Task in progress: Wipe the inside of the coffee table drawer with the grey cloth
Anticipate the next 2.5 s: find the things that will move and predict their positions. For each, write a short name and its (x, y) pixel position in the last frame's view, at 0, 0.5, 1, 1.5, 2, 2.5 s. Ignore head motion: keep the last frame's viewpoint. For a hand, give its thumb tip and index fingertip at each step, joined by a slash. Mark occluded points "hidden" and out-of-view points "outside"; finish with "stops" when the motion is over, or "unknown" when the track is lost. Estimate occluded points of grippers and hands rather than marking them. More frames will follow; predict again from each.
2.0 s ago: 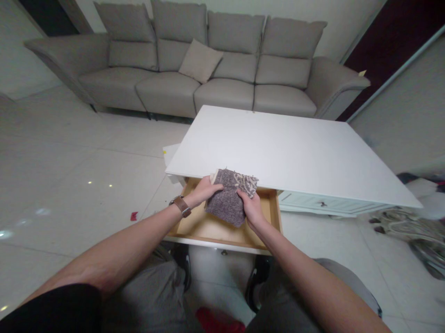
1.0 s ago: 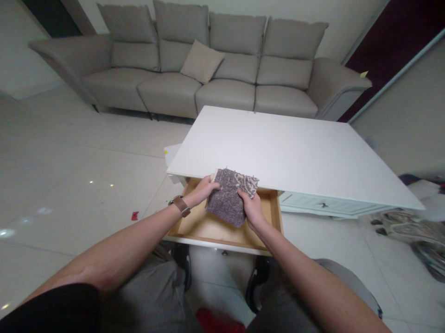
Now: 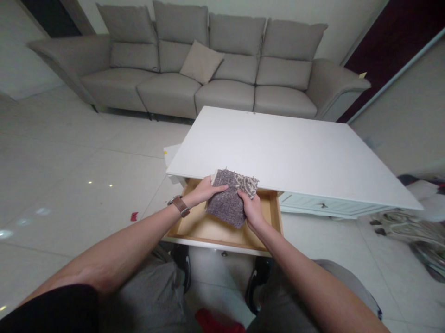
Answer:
grey patterned cloth: (232, 197) (231, 197) (232, 198) (231, 198) (228, 199) (223, 203)

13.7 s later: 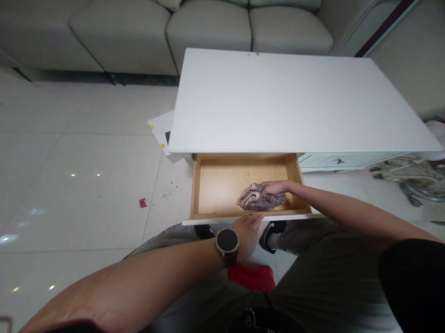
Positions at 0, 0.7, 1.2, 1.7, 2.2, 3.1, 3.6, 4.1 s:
grey patterned cloth: (260, 197) (273, 200) (257, 196) (238, 170) (231, 171) (265, 187) (213, 185) (219, 174)
right hand: (263, 199)/(255, 198) (276, 198)/(269, 198) (262, 197)/(251, 193) (236, 188)/(230, 172) (235, 182)/(228, 171) (265, 202)/(257, 188) (213, 201)/(206, 187) (218, 187)/(214, 174)

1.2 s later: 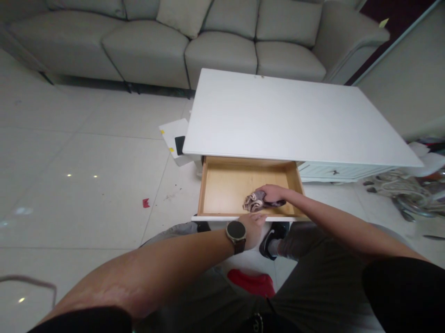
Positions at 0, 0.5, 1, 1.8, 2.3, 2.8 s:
grey patterned cloth: (260, 200) (243, 175) (236, 175) (267, 193) (218, 187) (225, 177)
right hand: (265, 201)/(254, 197) (239, 192)/(234, 177) (239, 186)/(232, 176) (267, 206)/(259, 193) (218, 203)/(212, 190) (223, 189)/(219, 177)

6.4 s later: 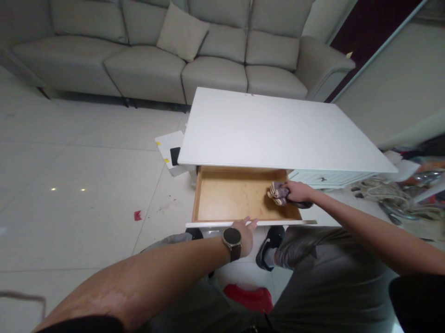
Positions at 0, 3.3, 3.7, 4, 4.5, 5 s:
grey patterned cloth: (282, 194) (269, 212) (294, 219) (277, 222) (202, 220) (224, 199)
right hand: (285, 193)/(278, 187) (279, 214)/(271, 219) (303, 224)/(288, 219) (284, 237)/(264, 218) (195, 228)/(185, 223) (225, 204)/(214, 195)

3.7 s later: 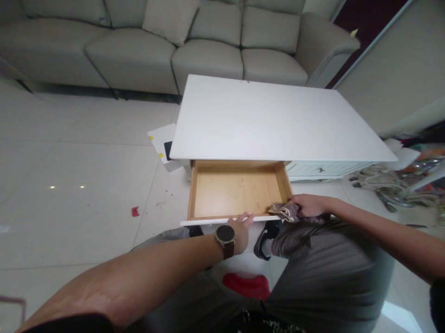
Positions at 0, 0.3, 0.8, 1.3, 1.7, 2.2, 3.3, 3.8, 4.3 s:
grey patterned cloth: (291, 212) (274, 215) (197, 216) (219, 194) (280, 186) (290, 185) (291, 182) (282, 194) hidden
wooden drawer with white front: (241, 192) (241, 193) (242, 194) (244, 183) (239, 182) (241, 184) (240, 177) stops
left hand: (247, 235)/(259, 223) (242, 233)/(249, 226) (202, 193)/(200, 195) (196, 193)/(191, 195) (196, 193)/(190, 191) (196, 190)/(191, 188) (191, 183)/(185, 187) (192, 183)/(185, 187) (194, 182)/(187, 182)
right hand: (300, 216)/(285, 212) (281, 229)/(261, 211) (190, 224)/(180, 218) (220, 199)/(209, 190) (283, 191)/(274, 180) (295, 189)/(288, 179) (289, 188)/(290, 181) (279, 194)/(280, 191) unknown

